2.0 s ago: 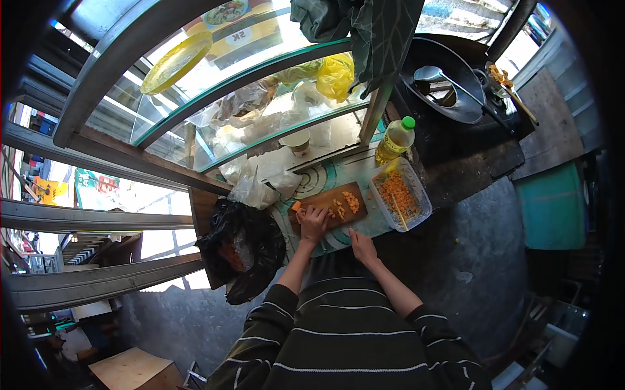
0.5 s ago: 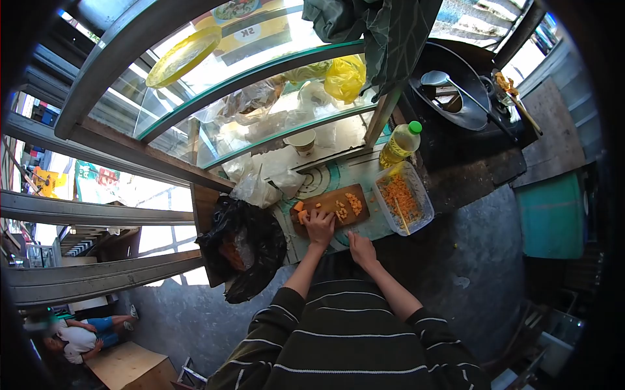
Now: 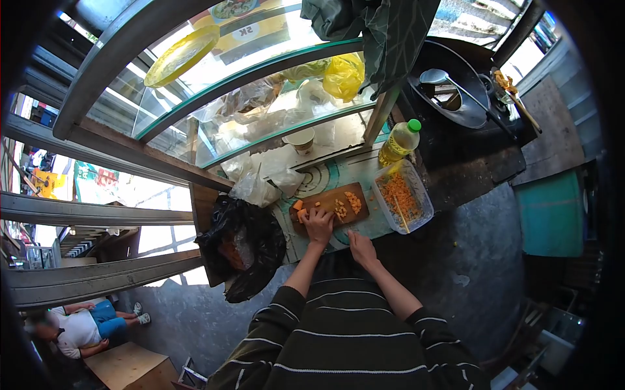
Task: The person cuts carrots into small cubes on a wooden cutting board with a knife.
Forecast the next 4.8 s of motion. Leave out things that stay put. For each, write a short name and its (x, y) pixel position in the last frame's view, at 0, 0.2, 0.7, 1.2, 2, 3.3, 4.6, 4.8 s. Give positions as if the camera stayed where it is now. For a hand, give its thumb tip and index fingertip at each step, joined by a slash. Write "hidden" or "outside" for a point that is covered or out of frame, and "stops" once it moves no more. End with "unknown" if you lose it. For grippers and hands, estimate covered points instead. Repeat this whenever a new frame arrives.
kitchen knife: (342, 226) (342, 223) (342, 226) (342, 221) (357, 222) (346, 224) (341, 223) (345, 228)
left hand: (333, 217)/(332, 213) (333, 217)/(332, 214) (333, 217)/(332, 215) (332, 215)/(330, 212) (347, 205)/(341, 201) (320, 206)/(317, 203) (332, 216)/(331, 214) (332, 216)/(331, 215)
right hand: (351, 231)/(351, 238) (348, 228)/(350, 237) (351, 228)/(353, 240) (351, 227)/(355, 237) (367, 234)/(372, 237) (350, 228)/(350, 240) (349, 230)/(352, 235) (350, 234)/(354, 240)

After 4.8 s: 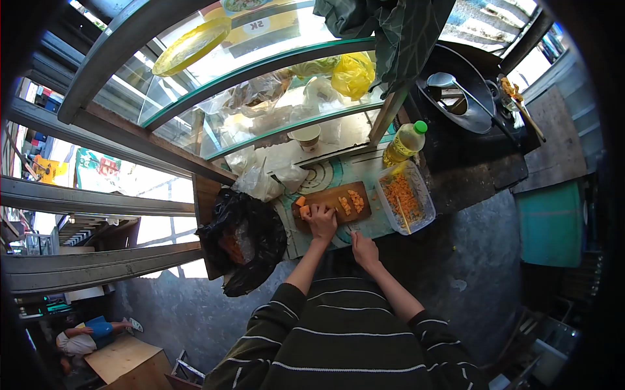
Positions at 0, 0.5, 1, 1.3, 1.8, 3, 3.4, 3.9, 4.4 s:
carrot chunk: (300, 201) (300, 201) (300, 201) (300, 201) (300, 201) (300, 201) (298, 197) (314, 202) (330, 207)
left hand: (334, 214)/(333, 212) (333, 213)/(332, 212) (333, 213)/(331, 212) (333, 213)/(332, 213) (337, 213)/(335, 208) (297, 200)/(293, 197) (301, 198)/(296, 196) (331, 201)/(326, 198) (330, 210)/(325, 202)

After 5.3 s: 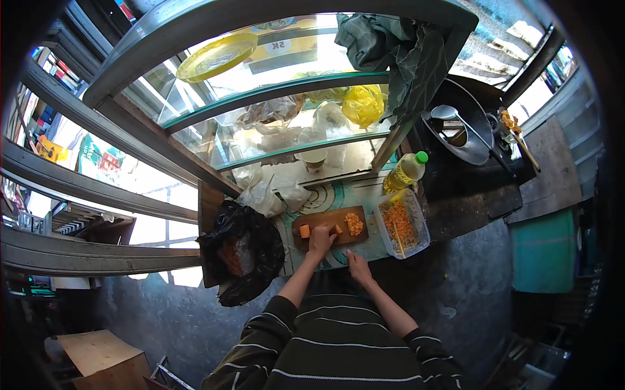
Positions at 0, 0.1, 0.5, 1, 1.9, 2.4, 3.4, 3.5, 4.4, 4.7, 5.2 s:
kitchen knife: (344, 245) (345, 244) (343, 242) (343, 241) (368, 239) (350, 241) (346, 243) (345, 238) (346, 244) (343, 232) (346, 243)
left hand: (335, 235)/(334, 225) (335, 235)/(334, 227) (337, 235)/(334, 228) (337, 236)/(333, 223) (344, 233)/(347, 221) (339, 232)/(338, 228) stops
right hand: (348, 250)/(348, 261) (349, 250)/(350, 263) (347, 248)/(347, 258) (348, 247)/(346, 257) (373, 251)/(376, 257) (356, 254)/(356, 261) (352, 249)/(352, 259) (350, 244)/(351, 256) (353, 249)/(352, 261) (349, 241)/(351, 256) (352, 247)/(353, 261)

